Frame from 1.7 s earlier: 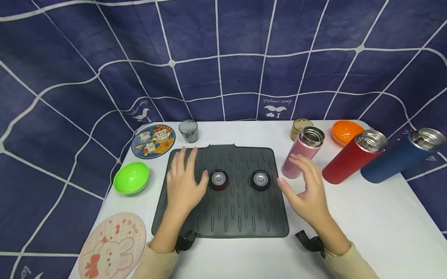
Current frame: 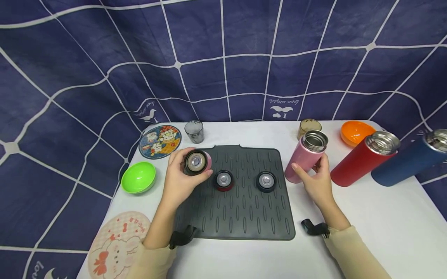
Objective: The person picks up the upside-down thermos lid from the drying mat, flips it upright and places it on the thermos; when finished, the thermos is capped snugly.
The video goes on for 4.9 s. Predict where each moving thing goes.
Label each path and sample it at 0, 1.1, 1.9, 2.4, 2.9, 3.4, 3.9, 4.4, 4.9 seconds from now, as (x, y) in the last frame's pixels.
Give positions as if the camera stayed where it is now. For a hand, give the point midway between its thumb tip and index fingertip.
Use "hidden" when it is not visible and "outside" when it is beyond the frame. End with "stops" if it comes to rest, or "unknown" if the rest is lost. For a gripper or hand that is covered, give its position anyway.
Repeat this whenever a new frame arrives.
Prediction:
pink thermos lid: (197, 162) (277, 140) (292, 136) (312, 135) (319, 133) (322, 133) (320, 132) (318, 138) (316, 138)
left hand: (200, 160) (282, 137) (302, 136) (323, 134) (330, 129) (330, 128) (327, 129) (321, 133) (320, 137)

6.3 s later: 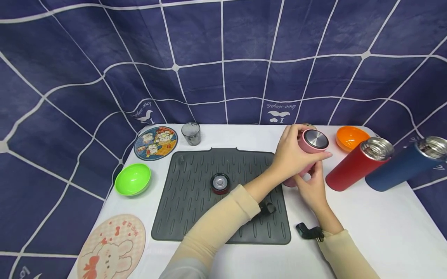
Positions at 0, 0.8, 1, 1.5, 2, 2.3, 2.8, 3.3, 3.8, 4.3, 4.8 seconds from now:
left hand: (319, 142) (310, 141) (312, 141) (310, 140) (312, 139) (312, 140) (312, 140) (313, 142) stops

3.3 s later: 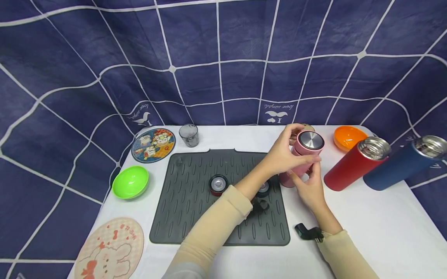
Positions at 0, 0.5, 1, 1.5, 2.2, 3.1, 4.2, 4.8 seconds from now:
pink thermos bottle: (299, 168) (300, 168) (299, 167) (299, 168) (291, 178) (297, 170) (296, 171) (297, 166)
left hand: (311, 142) (312, 143) (313, 143) (314, 143) (321, 142) stops
right hand: (297, 163) (297, 162) (297, 162) (297, 163) (296, 160) (292, 161) (287, 163) (288, 156)

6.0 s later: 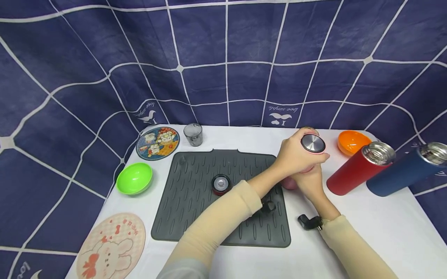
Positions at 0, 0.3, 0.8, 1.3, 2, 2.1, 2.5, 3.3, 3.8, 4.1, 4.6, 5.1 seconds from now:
red thermos lid: (221, 184) (221, 184) (221, 184) (221, 184) (221, 184) (221, 184) (221, 184) (252, 176) (340, 182) (368, 180) (393, 167) (391, 154)
left hand: (325, 145) (324, 149) (323, 149) (295, 149) (219, 182) (220, 182) (220, 186) (258, 176) (347, 175) (376, 181) (394, 171) (397, 151)
right hand: (294, 160) (292, 163) (291, 162) (311, 171) (365, 180) (365, 177) (360, 167) (357, 172) (357, 175) unknown

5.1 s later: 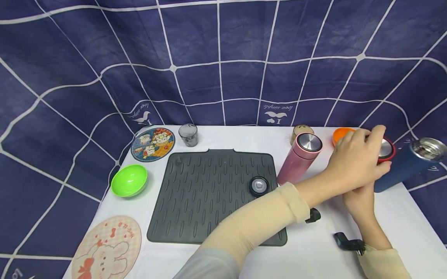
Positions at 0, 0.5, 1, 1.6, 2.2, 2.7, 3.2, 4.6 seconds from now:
red thermos lid: (384, 150) (379, 151) (375, 150) stops
red thermos bottle: hidden (349, 184) (352, 173) (338, 192) hidden hidden hidden (353, 172)
left hand: (390, 147) (388, 149) (381, 150) (386, 149) (384, 150) (384, 153) (385, 151) (378, 151)

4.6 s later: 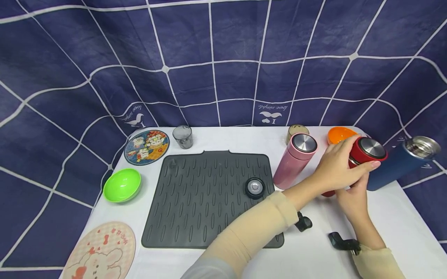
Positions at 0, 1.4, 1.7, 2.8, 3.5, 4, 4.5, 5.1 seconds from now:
left hand: (372, 151) (379, 150) (379, 152) (371, 150) (367, 149) (368, 150) (363, 149) (364, 150)

